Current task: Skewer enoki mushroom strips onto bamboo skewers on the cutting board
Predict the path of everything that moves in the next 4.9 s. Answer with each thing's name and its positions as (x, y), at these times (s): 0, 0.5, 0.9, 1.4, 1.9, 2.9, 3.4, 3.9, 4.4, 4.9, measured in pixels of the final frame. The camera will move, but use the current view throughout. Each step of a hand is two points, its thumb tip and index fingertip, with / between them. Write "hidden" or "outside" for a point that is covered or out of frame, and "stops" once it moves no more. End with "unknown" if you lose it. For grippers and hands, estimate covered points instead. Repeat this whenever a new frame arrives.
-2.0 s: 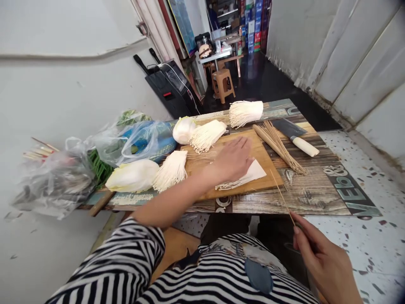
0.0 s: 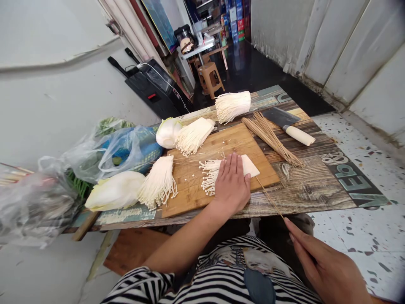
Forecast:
enoki mushroom strip: (241, 167) (241, 167) (216, 173) (226, 170) stops
bamboo skewer: (270, 198) (270, 197) (271, 197) (271, 197) (271, 197) (269, 196) (271, 197) (269, 196) (266, 190) (266, 190)
left hand: (248, 174)/(241, 157) (248, 174)/(241, 157) (251, 177)/(247, 156) (262, 192)/(252, 168) (264, 192)/(252, 168) (267, 196)/(252, 168) stops
right hand: (297, 241)/(286, 217) (299, 239)/(287, 215) (301, 241)/(295, 218) (300, 240)/(294, 218) (300, 240)/(287, 219) (300, 238)/(284, 212) (305, 240)/(288, 215) (300, 237)/(281, 209) (289, 220)/(277, 201) (289, 221)/(276, 201)

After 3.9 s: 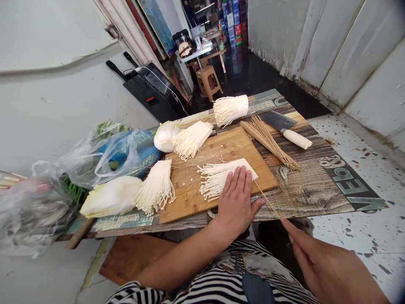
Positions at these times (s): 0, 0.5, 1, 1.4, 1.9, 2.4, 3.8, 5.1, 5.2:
bamboo skewer: (268, 200) (264, 194) (263, 194) (264, 196) (264, 195) (262, 194) (258, 190) (255, 188) (257, 194)
right hand: (299, 242)/(280, 214) (288, 225)/(275, 206) (288, 226)/(275, 205) (289, 228)/(276, 207) (287, 226)/(276, 206) (285, 223)/(274, 204) (279, 215)/(270, 198) (276, 209)/(268, 193) (283, 218)/(276, 200)

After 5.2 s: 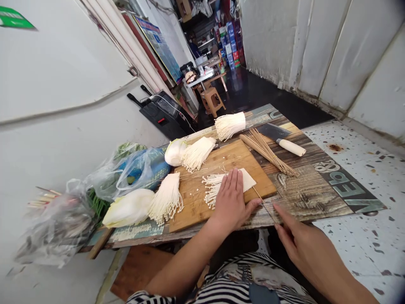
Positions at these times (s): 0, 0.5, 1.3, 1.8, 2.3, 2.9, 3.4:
enoki mushroom strip: (221, 182) (221, 183) (221, 182) (222, 176) (151, 195) stops
bamboo skewer: (264, 204) (262, 203) (259, 195) (249, 190) (198, 197) (204, 177) (204, 177)
left hand: (260, 200)/(240, 173) (260, 199)/(243, 174) (260, 200)/(242, 175) (238, 193)/(213, 167) (193, 196)/(142, 188) (158, 236)/(120, 230) (176, 170)/(180, 162)
right hand: (281, 222)/(274, 206) (286, 233)/(271, 214) (271, 212)/(263, 201) (255, 213)/(250, 200) (200, 230)/(171, 219) (185, 175)/(189, 174) (244, 158)/(249, 157)

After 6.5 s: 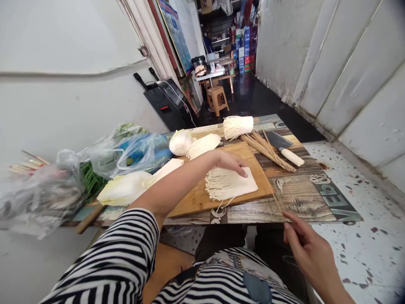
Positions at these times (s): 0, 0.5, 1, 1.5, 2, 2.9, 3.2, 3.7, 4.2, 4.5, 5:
enoki mushroom strip: (232, 182) (241, 180) (242, 181) (242, 181) (242, 181) (221, 179) (228, 180) stops
bamboo skewer: (278, 204) (268, 213) (268, 218) (267, 217) (268, 217) (268, 224) (269, 224) (263, 215) (261, 211) stops
left hand: (246, 178)/(249, 176) (251, 190)/(244, 169) (248, 188)/(244, 171) unknown
right hand: (286, 226)/(283, 213) (291, 259)/(280, 235) (293, 268)/(284, 241) (290, 266)/(284, 241) (293, 262)/(282, 239) (285, 260)/(278, 239) (283, 257)/(276, 235) (280, 254)/(271, 233) (277, 247)/(267, 226) (275, 244)/(265, 223) (273, 238)/(267, 214)

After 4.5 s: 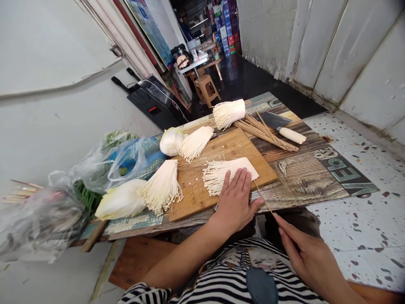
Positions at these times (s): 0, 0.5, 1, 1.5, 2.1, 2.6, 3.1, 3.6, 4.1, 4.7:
bamboo skewer: (265, 198) (265, 199) (263, 195) (260, 192) (259, 190) (258, 189) (257, 188) (259, 191) (258, 188) (254, 182)
right hand: (285, 232)/(271, 212) (282, 226)/(272, 202) (287, 227)/(273, 206) (280, 219)/(270, 202) (274, 214)/(267, 198) (271, 210)/(263, 195) (270, 204)/(261, 191) (273, 213)/(265, 197) (272, 212)/(263, 194) (266, 199)/(259, 187)

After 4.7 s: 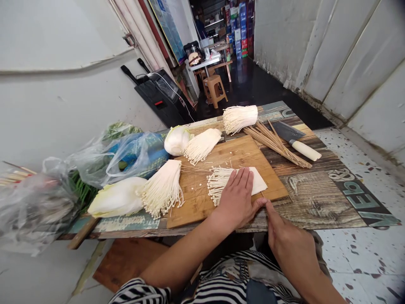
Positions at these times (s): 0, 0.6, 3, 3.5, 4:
enoki mushroom strip: (230, 179) (229, 179) (134, 234) (130, 248) (159, 184)
bamboo skewer: (263, 197) (262, 192) hidden hidden (197, 171)
left hand: (266, 199)/(252, 173) (262, 194)/(251, 173) (110, 215)/(135, 200) (105, 218)/(125, 203) (109, 220)/(140, 198)
right hand: (274, 219)/(267, 203) (267, 199)/(262, 194) unknown

